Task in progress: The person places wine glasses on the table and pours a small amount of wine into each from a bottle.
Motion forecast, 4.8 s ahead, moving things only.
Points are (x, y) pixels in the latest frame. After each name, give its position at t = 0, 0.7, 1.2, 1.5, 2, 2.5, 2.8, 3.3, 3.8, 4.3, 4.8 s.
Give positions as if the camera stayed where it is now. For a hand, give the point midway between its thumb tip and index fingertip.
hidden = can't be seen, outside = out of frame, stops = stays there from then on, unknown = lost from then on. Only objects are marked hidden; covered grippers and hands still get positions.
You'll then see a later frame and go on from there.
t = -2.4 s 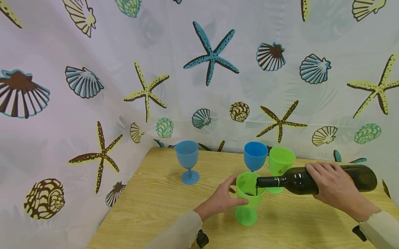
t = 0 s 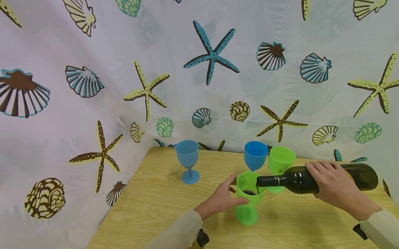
dark green wine bottle: (322, 179) (322, 179) (323, 179) (322, 179) (322, 179) (322, 179) (321, 183) (317, 188) (316, 191) (314, 194) (310, 196)

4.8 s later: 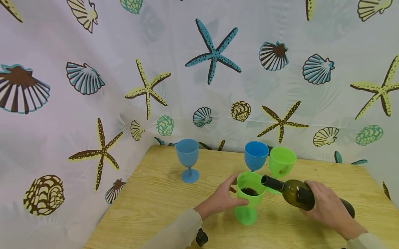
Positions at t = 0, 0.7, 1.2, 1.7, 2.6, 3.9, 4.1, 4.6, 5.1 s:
dark green wine bottle: (310, 197) (307, 197) (300, 188) (307, 187) (312, 189) stops
green plastic wine glass: (249, 196) (250, 197) (250, 197) (248, 194) (227, 170) (223, 152) stops
left hand: (232, 180) (233, 180) (234, 181) (232, 178) (213, 157) (210, 143) (211, 142) (209, 143) (211, 152)
right hand: (282, 188) (279, 187) (276, 180) (281, 174) (287, 174) stops

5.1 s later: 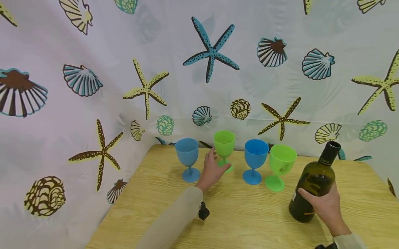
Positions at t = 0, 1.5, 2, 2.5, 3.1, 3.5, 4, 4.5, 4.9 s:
blue plastic wine glass: (255, 160) (256, 160) (255, 162) (251, 168) (247, 177) (244, 181) (242, 185) stops
left hand: (210, 151) (239, 149) (239, 151) (235, 157) (231, 165) (229, 168) (227, 173) stops
right hand: (287, 173) (289, 173) (289, 172) (288, 173) (288, 173) (290, 175) (288, 177) (283, 180) (279, 179)

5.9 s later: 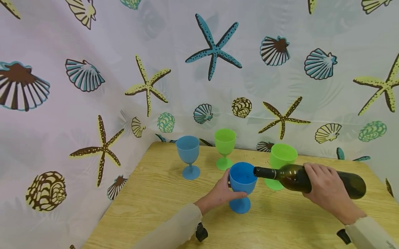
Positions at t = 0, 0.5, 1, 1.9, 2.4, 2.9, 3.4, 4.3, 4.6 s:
dark green wine bottle: (314, 181) (316, 177) (317, 175) (318, 172) stops

